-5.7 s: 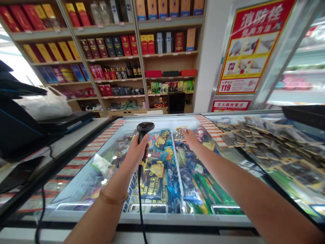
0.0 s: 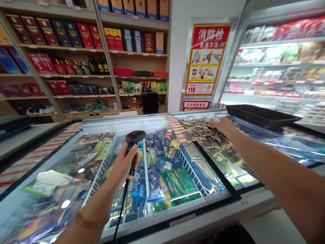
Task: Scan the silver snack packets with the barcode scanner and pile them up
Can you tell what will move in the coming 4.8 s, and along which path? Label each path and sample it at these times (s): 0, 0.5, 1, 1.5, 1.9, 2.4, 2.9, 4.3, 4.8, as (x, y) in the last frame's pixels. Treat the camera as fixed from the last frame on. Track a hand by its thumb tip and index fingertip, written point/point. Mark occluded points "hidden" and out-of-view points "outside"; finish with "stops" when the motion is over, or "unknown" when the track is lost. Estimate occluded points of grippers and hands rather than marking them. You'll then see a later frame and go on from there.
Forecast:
black barcode scanner: (134, 141) (131, 142) (134, 146) (139, 146) (150, 150) (152, 151) (141, 147) (118, 139) (147, 136)
silver snack packet: hidden (212, 110) (155, 143) (158, 137) (161, 132) (161, 133) (164, 134) hidden hidden
left hand: (140, 144)/(136, 151) (136, 147)/(132, 154) (140, 150)/(136, 156) (143, 153)/(140, 158) (154, 160)/(148, 164) (155, 161)/(149, 165) (146, 153)/(141, 158) (122, 140)/(124, 146) (153, 142)/(149, 148)

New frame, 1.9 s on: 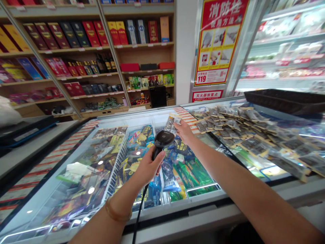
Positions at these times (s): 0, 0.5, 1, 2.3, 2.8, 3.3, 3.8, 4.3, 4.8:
black barcode scanner: (163, 141) (165, 142) (154, 138) (130, 131) (159, 127) (155, 130) (160, 134) (166, 137) (166, 137)
silver snack packet: hidden hidden hidden hidden (220, 110) (214, 100) (171, 123) stops
left hand: (168, 151)/(161, 156) (170, 152)/(163, 156) (159, 144)/(154, 150) (135, 131)/(137, 138) (166, 133)/(162, 139) (161, 136)/(158, 143) (165, 140)/(161, 145) (171, 144)/(165, 151) (171, 145)/(166, 151)
right hand: (171, 121)/(172, 121) (171, 122)/(173, 121) (174, 123)/(176, 123) (173, 122)/(171, 122) (216, 108)/(227, 109) (207, 104)/(211, 104) (168, 120)/(169, 123) stops

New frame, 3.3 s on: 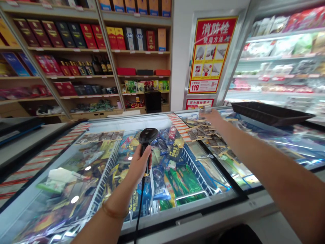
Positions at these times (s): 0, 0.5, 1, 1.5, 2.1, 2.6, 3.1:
black barcode scanner: (147, 139) (152, 142) (158, 146) (158, 146) (152, 144) (89, 140) (89, 143)
silver snack packet: (205, 110) (164, 130) (164, 129) (163, 131) (166, 130) (127, 134) (124, 136)
left hand: (153, 145)/(150, 151) (157, 149)/(153, 154) (162, 153)/(157, 159) (162, 154)/(157, 159) (158, 148)/(153, 154) (96, 140)/(97, 148) (96, 142)/(97, 150)
right hand: (198, 114)/(202, 114) (162, 128)/(162, 130) (163, 127)/(163, 130) (163, 127)/(163, 130) (166, 128)/(165, 129) (127, 130)/(131, 129) (121, 131)/(124, 128)

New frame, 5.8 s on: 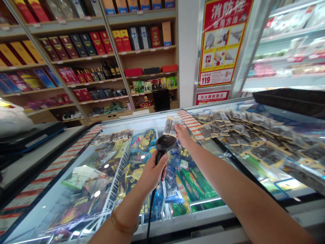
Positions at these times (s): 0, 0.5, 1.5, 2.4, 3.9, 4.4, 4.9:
black barcode scanner: (165, 145) (136, 138) (134, 131) (157, 138) (169, 143) (168, 143) (132, 137)
silver snack packet: hidden hidden hidden (209, 111) (173, 127) (173, 126) (145, 128)
left hand: (170, 154)/(165, 159) (143, 139)/(140, 148) (142, 130)/(140, 139) (163, 143)/(160, 149) (174, 151)/(168, 156) (174, 150)/(168, 156) (138, 138)/(135, 147)
right hand: (172, 123)/(174, 128) (167, 129)/(167, 129) (163, 122)/(165, 122) (206, 112)/(210, 113) (173, 125)/(173, 126) (173, 126)/(172, 125) unknown

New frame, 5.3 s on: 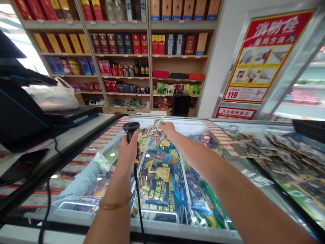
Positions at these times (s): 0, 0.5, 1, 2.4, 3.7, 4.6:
black barcode scanner: (131, 130) (140, 132) (198, 136) (207, 149) (203, 147) (128, 132)
silver snack packet: hidden hidden (243, 132) (205, 135) (207, 137) (142, 128)
left hand: (139, 131)/(135, 138) (147, 132)/(144, 140) (207, 139)/(197, 146) (217, 156)/(205, 161) (213, 150)/(200, 156) (136, 133)/(132, 140)
right hand: (157, 126)/(159, 125) (164, 129)/(166, 127) (236, 135)/(234, 133) (208, 133)/(203, 135) (210, 134)/(208, 134) (141, 127)/(143, 123)

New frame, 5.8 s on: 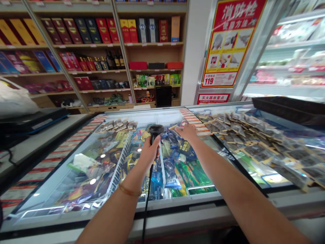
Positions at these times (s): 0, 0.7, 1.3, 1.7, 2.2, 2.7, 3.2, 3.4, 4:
black barcode scanner: (155, 132) (169, 135) (171, 136) (166, 134) (92, 131) (82, 139) (150, 126) (168, 128) (165, 132)
silver snack packet: (176, 127) (176, 122) (176, 121) (178, 122) (148, 122) (124, 125) hidden hidden hidden
left hand: (162, 135)/(157, 141) (175, 142)/(167, 147) (177, 144)/(170, 148) (171, 139)/(164, 145) (103, 131)/(100, 140) (90, 140)/(90, 148) (157, 127)/(152, 135) (175, 131)/(169, 137) (172, 136)/(166, 142)
right hand: (176, 127)/(182, 126) (176, 121)/(177, 120) (176, 119)/(177, 118) (177, 119)/(179, 119) (146, 122)/(148, 120) (123, 121)/(127, 117) (176, 125)/(174, 121) (204, 125)/(205, 121) (196, 125)/(196, 126)

